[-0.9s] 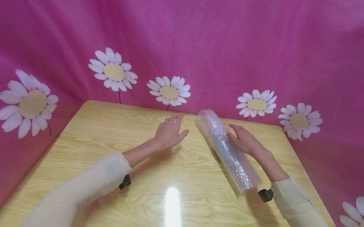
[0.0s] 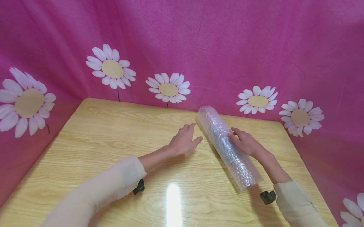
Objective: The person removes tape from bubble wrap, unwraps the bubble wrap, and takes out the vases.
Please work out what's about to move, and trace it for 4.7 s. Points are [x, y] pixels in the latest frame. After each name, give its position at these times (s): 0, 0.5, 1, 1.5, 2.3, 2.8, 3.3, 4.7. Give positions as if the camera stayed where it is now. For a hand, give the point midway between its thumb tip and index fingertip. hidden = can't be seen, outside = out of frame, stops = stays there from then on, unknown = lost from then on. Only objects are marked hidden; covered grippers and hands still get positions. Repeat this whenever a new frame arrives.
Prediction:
bubble-wrapped blue vase: [227, 146] [227, 146] [227, 146] [227, 146] [227, 146] [226, 146] [225, 146] [210, 148]
left hand: [199, 129] [203, 132] [212, 134] [216, 134] [218, 131] [219, 132] [218, 130] [205, 128]
right hand: [230, 130] [230, 132] [230, 131] [229, 130] [229, 130] [229, 130] [228, 129] [216, 130]

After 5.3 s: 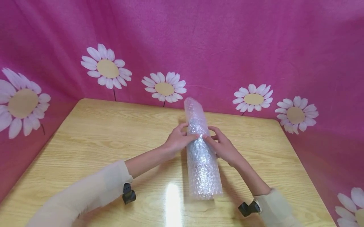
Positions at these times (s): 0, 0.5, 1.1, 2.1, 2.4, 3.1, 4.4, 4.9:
bubble-wrapped blue vase: [200, 148] [195, 150] [187, 152] [178, 157] stops
left hand: [196, 128] [192, 129] [185, 131] [176, 135] [175, 137] stops
right hand: [207, 131] [202, 132] [196, 134] [188, 139] [187, 140] [187, 141] [184, 143] [184, 143]

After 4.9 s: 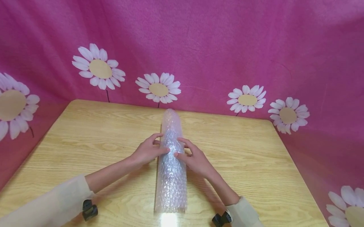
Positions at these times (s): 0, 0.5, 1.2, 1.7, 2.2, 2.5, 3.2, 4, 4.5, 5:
left hand: [169, 140] [169, 142] [172, 148] [172, 155] [171, 160] stops
right hand: [179, 144] [179, 144] [179, 144] [179, 144] [179, 144] [178, 144] [178, 144] [177, 157] [174, 166] [174, 170]

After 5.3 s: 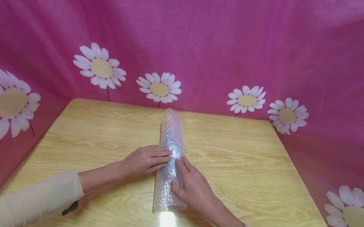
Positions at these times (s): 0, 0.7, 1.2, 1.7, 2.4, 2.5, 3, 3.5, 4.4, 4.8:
right hand: [177, 168] [173, 172] [173, 172] [174, 170] [176, 168] [177, 167] [182, 167] [178, 171] [183, 141] [180, 139]

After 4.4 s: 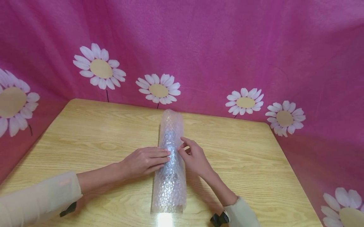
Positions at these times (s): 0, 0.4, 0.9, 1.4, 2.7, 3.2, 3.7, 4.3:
right hand: [182, 142] [179, 140] [178, 138] [176, 133] [181, 132] [188, 134] [194, 137] [202, 141]

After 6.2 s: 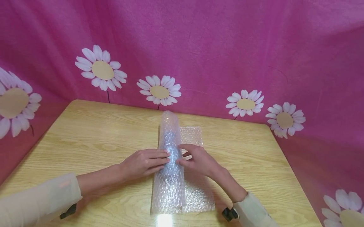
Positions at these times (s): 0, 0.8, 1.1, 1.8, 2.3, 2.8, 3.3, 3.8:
bubble-wrapped blue vase: [169, 162] [167, 162] [166, 163] [166, 162] [165, 162] [164, 162] [163, 162] [161, 162]
left hand: [170, 162] [166, 161] [167, 160] [169, 159] [169, 157] [167, 157] [166, 158] [162, 158]
right hand: [179, 152] [177, 152] [176, 151] [177, 151] [175, 151] [174, 151] [173, 151] [170, 151]

